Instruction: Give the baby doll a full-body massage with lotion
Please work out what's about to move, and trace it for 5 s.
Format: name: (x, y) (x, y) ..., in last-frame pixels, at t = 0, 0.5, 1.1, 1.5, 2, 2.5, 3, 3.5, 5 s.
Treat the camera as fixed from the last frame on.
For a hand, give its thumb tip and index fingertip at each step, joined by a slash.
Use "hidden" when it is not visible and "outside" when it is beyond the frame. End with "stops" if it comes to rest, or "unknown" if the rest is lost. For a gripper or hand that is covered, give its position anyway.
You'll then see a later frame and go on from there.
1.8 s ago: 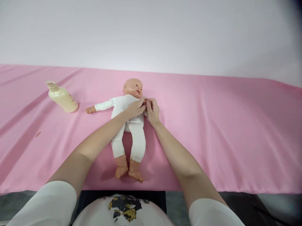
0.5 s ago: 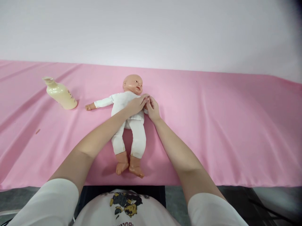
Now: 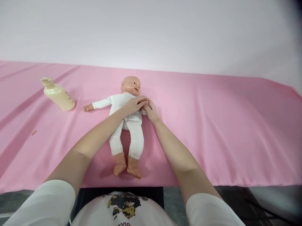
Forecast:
left hand: (145, 101)/(149, 102) (145, 99)/(146, 103) (142, 99)/(145, 99) (142, 98)/(145, 99) (142, 101)/(147, 101) (138, 103)/(147, 104) (137, 106)/(145, 106) (138, 105)/(145, 105) (139, 103)/(146, 102)
right hand: (143, 103)/(140, 100) (141, 104)/(139, 101) (149, 98)/(140, 100) (148, 98)/(139, 101) (146, 98)/(142, 99) (144, 100)/(143, 103) (142, 101)/(140, 103) (147, 99)/(146, 107) (142, 101)/(145, 105)

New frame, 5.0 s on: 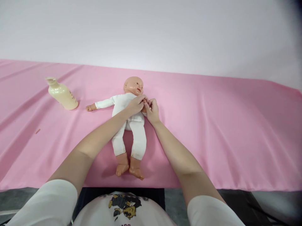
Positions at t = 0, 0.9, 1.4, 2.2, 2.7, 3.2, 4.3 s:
left hand: (142, 104)/(149, 103) (144, 100)/(147, 98) (147, 100)/(147, 98) (146, 101)/(152, 98) (145, 106)/(151, 102) (147, 105)/(153, 100) (147, 99)/(143, 106)
right hand: (145, 102)/(148, 106) (143, 104)/(143, 98) (142, 107)/(143, 99) (148, 100)/(143, 102) (148, 100)/(144, 103) (149, 99)/(144, 104) (156, 98)/(146, 98)

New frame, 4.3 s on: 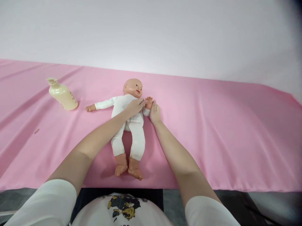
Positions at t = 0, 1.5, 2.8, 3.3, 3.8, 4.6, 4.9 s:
left hand: (146, 101)/(142, 107) (142, 101)/(144, 104) (107, 96)/(110, 90) (108, 93)/(105, 87) (107, 110)/(103, 106) (121, 94)/(121, 89) (132, 101)/(132, 101)
right hand: (155, 99)/(145, 100) (158, 102)/(167, 94) (143, 108)/(146, 95) (142, 108)/(143, 96) (142, 108)/(142, 97) (135, 106)/(135, 95) (127, 95)/(127, 91)

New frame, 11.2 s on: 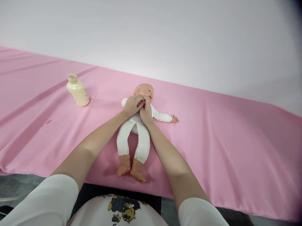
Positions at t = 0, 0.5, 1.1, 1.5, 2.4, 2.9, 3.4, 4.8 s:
left hand: (143, 102)/(142, 102) (140, 102)/(143, 100) (142, 101)/(142, 99) (137, 93)/(134, 100) (108, 95)/(106, 97) (115, 93)/(107, 97) unknown
right hand: (141, 105)/(140, 96) (140, 105)/(140, 97) (140, 107)/(139, 98) (139, 107)/(135, 101) (122, 168)/(126, 167) (121, 170)/(122, 172) (109, 173)/(111, 172) (127, 136)/(134, 138)

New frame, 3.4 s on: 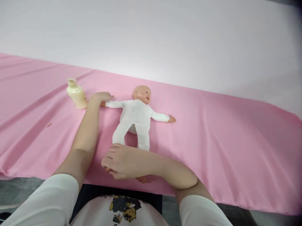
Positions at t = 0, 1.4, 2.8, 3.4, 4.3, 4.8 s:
right hand: (110, 172)/(112, 171) (125, 135)/(131, 136) unknown

